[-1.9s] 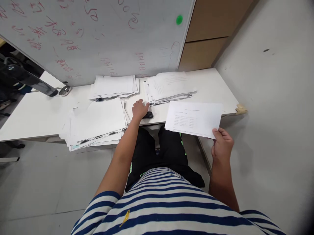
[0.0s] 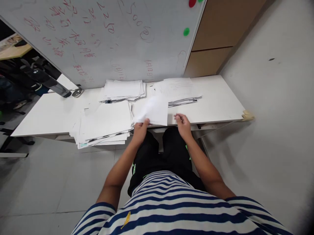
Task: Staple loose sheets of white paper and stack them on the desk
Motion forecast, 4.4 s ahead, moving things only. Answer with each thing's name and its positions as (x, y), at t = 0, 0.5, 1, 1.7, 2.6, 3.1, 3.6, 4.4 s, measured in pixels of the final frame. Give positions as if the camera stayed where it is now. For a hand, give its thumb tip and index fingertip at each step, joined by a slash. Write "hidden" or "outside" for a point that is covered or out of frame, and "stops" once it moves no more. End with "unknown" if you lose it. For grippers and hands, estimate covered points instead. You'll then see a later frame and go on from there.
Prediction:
white sheets with printed table: (152, 110) (136, 99) (122, 89) stops
right hand: (177, 116)/(175, 115) (182, 105)/(188, 101) (183, 104)/(189, 100) (174, 101)/(179, 93) (175, 97)/(175, 95) (173, 97)/(173, 94) (173, 98)/(171, 97) (174, 97)/(173, 95)

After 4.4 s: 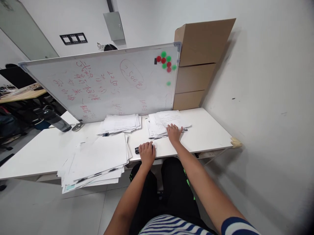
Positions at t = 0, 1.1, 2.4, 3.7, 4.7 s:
black stapler: (143, 149) (148, 146) stops
large white handwritten sheet: (168, 119) (168, 119) (170, 112) stops
left hand: (153, 147)/(153, 142) (164, 134)/(163, 127) (156, 114)/(156, 112) stops
right hand: (168, 128)/(167, 126) (192, 147)/(189, 142) (161, 123)/(165, 118) (166, 120)/(165, 122) (162, 125)/(164, 121)

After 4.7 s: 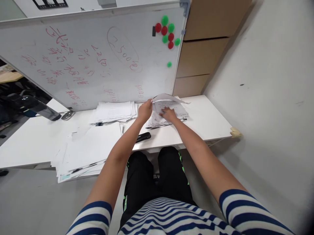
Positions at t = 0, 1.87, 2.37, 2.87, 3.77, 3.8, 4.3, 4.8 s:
white sheets with printed paragraphs: hidden hidden (181, 125) (193, 129) (167, 128) (167, 128) (175, 130) (195, 133)
large white handwritten sheet: (168, 99) (167, 99) (174, 102) (172, 120) stops
left hand: (152, 102)/(152, 101) (150, 102)/(150, 100) (156, 109)/(159, 105) (166, 126)/(162, 115) (151, 130)/(151, 136) (150, 130)/(150, 137) (156, 120)/(149, 128) (167, 110)/(163, 111)
right hand: (159, 114)/(161, 109) (164, 113)/(161, 110) (190, 136)/(187, 131) (208, 143)/(204, 137) (179, 133)/(176, 131) (180, 133)/(177, 131) (185, 138)/(183, 139) (202, 143)/(200, 141)

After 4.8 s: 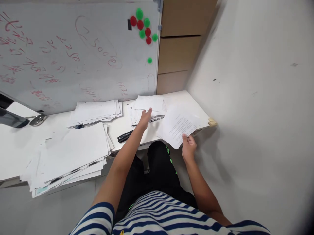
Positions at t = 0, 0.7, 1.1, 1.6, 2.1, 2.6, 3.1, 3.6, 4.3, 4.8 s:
black stapler: (126, 136) (126, 136) (126, 136) (126, 136) (130, 138) (130, 139) (133, 136) (132, 138) (130, 140) (130, 139)
white sheets with printed paragraphs: (178, 126) (155, 119) (151, 125) (160, 134) (162, 146) (148, 145) (150, 142) (150, 145) (175, 129) (102, 110)
left hand: (151, 106)/(148, 108) (143, 124)/(142, 121) (144, 129)/(144, 128) (144, 137)/(143, 132) (134, 139)/(131, 136) (134, 138)/(130, 131) (136, 125)/(130, 121) (133, 125)/(128, 123) (131, 136)/(129, 131) (131, 136)/(130, 135)
right hand: (184, 134)/(182, 133) (158, 124)/(160, 120) (156, 130)/(156, 128) (168, 146)/(169, 142) (176, 150)/(175, 147) (160, 144)/(159, 142) (163, 142)/(162, 141) (164, 145)/(165, 146) (191, 135)/(193, 136) (112, 107)/(116, 110)

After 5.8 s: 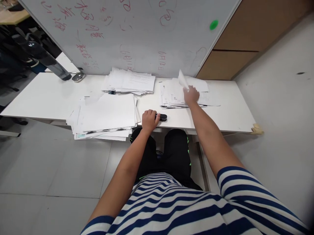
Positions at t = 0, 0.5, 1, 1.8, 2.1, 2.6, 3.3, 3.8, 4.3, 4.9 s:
black stapler: (158, 117) (159, 117) (159, 117) (160, 116) (160, 117) (160, 116) (159, 116) (159, 117) (166, 124) (166, 124)
blank white sheets: (189, 83) (193, 88) (202, 88) (197, 85) (193, 85) (189, 89) (187, 91) (193, 74) (186, 98) (197, 108)
large white handwritten sheet: (202, 97) (221, 104) (253, 114) stops
left hand: (159, 114)/(157, 114) (159, 114)/(157, 114) (159, 114)/(157, 114) (159, 114)/(157, 114) (159, 114)/(157, 114) (159, 114)/(157, 114) (159, 114)/(157, 114) (159, 114)/(157, 114) (166, 111)/(154, 95) (173, 110)/(172, 117)
right hand: (185, 88)/(188, 86) (199, 93)/(200, 92) (206, 90)/(203, 92) (197, 94)/(198, 89) (198, 90)/(199, 87) (192, 94)/(193, 91) (191, 97)/(190, 94) (197, 79)/(196, 80) (205, 96)/(203, 88) (208, 117)/(198, 125)

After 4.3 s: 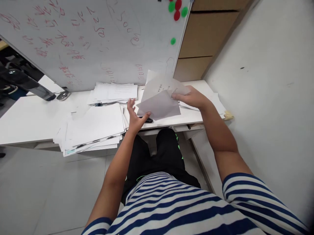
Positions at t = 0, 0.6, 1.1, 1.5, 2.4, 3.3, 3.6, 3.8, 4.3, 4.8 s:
blank white sheets: (160, 98) (171, 105) (167, 105) (174, 102) (171, 113) (163, 131) (162, 131) (163, 129) (162, 129) (179, 124)
left hand: (148, 112)/(136, 101) (153, 109)/(154, 116) (165, 115)/(162, 110) (170, 108)/(168, 109) (170, 118)/(167, 115) (147, 123)/(146, 118) (149, 112)/(147, 110) (153, 108)/(150, 108) (152, 108)/(150, 106) (142, 114)/(144, 119)
right hand: (173, 94)/(172, 88) (182, 111)/(178, 120) (176, 115)/(175, 111) (175, 108)/(173, 109) (180, 126)/(179, 123) (175, 133)/(174, 131) (175, 130)/(174, 129) (176, 130)/(174, 129) (173, 135)/(171, 135) (196, 129)/(195, 129)

